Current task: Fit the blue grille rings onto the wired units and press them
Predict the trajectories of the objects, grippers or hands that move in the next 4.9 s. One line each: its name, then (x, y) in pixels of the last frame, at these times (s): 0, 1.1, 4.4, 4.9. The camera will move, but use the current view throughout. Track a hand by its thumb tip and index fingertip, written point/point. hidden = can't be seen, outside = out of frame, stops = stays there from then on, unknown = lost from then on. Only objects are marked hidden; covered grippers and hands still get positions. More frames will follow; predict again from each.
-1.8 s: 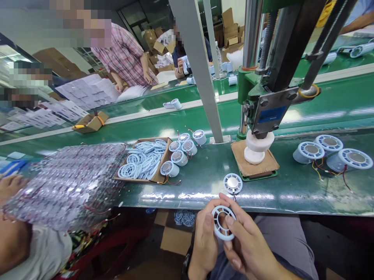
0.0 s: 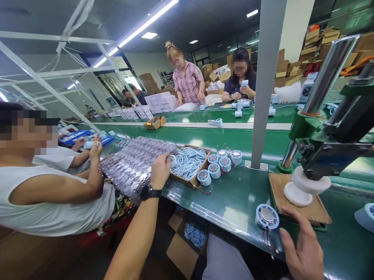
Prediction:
blue grille ring: (171, 160) (262, 239) hidden hidden
left hand: (175, 159)/(175, 156) (261, 260)/(248, 222) (268, 180)/(266, 162) (253, 161)/(251, 154)
right hand: (281, 226)/(282, 209) (275, 236)/(261, 219) unknown

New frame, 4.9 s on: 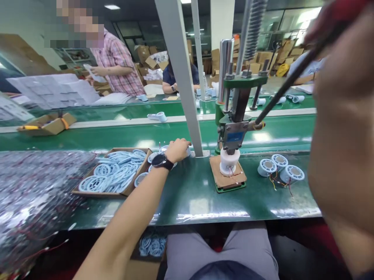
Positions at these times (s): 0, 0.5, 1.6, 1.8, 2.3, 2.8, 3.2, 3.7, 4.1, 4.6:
blue wired unit: (228, 166) (228, 166) (235, 202) (259, 189) (266, 178) stops
blue grille ring: hidden hidden (236, 201) (260, 187) (268, 175) stops
blue wired unit: (187, 150) (200, 176) (197, 177) (197, 177) (197, 177) (202, 203) (201, 206) (204, 214) (205, 218) (206, 224)
blue grille ring: hidden hidden (111, 168) (124, 183) (169, 203) (185, 205) (200, 204) (203, 212) (206, 215) (207, 221)
left hand: (195, 148)/(193, 143) (201, 175)/(194, 163) (119, 157)/(112, 166) (136, 181)/(135, 183) (167, 211)/(171, 194) (187, 211)/(178, 190) (199, 209)/(194, 190) (207, 220)/(185, 204) (211, 225)/(183, 203) (214, 238)/(184, 208)

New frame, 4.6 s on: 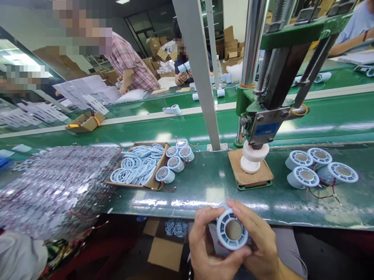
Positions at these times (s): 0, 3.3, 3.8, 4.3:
blue wired unit: (231, 231) (253, 165) (250, 162) (293, 166)
blue wired unit: (165, 175) (165, 175) (165, 175) (175, 184)
left hand: (243, 249)/(207, 212) (261, 168)/(252, 145) (257, 169)/(240, 142) (190, 199)/(189, 184)
right hand: (230, 234)/(232, 208) (372, 248)/(363, 242) unknown

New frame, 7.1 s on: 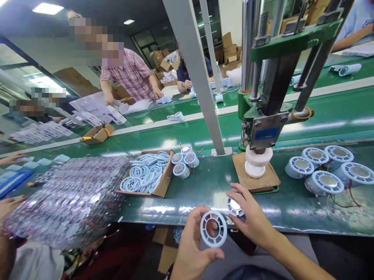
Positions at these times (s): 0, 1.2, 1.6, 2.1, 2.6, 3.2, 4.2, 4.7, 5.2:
blue grille ring: (213, 229) (229, 227) (174, 231) hidden hidden hidden hidden hidden hidden
blue grille ring: hidden hidden hidden hidden (129, 178) (190, 208) (222, 226) (225, 223) (227, 220)
left hand: (228, 253)/(207, 213) (241, 246)/(224, 212) (178, 245)/(167, 223) (152, 240)/(142, 235) (133, 171)/(129, 168) (181, 204)/(178, 198) (228, 240)/(221, 215) unknown
right hand: (234, 211)/(225, 198) (238, 220)/(232, 225) (240, 205)/(235, 194) (233, 212)/(228, 198) (232, 214)/(227, 200) (247, 221)/(241, 210) (246, 217)/(236, 198) unknown

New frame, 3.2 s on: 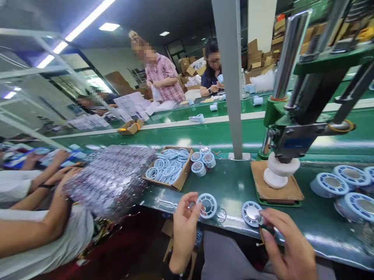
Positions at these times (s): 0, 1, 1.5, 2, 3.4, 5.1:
blue wired unit: (253, 214) (257, 215) (256, 216) (256, 216) (255, 218) (278, 177)
blue grille ring: (206, 206) (237, 231) (240, 228) (242, 226) (246, 223) hidden
press lever with red knob: (371, 69) (371, 69) (371, 69) (371, 69) (371, 69) outside
left hand: (199, 200)/(196, 194) (241, 247)/(236, 219) unknown
right hand: (265, 230)/(260, 217) (264, 226)/(254, 205) unknown

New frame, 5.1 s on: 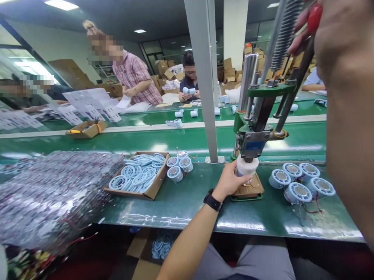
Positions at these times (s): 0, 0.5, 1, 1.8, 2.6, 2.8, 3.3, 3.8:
blue wired unit: (244, 174) (245, 177) (245, 177) (271, 186) (280, 189) stops
blue grille ring: hidden hidden hidden (272, 184) (282, 187) stops
blue wired unit: (175, 173) (175, 173) (185, 201) (223, 196) (226, 213) (239, 213) (230, 213) (224, 215)
blue grille ring: hidden hidden hidden (118, 180) (203, 205) (204, 204) (212, 211) (224, 212)
press lever with red knob: (297, 78) hidden hidden (294, 92) stops
left hand: (252, 178)/(248, 164) (196, 177)/(193, 165) (188, 200)/(187, 197) (148, 171)/(145, 167) (201, 213)/(202, 203) (201, 214)/(202, 194) (213, 218)/(207, 196) (220, 222)/(223, 196)

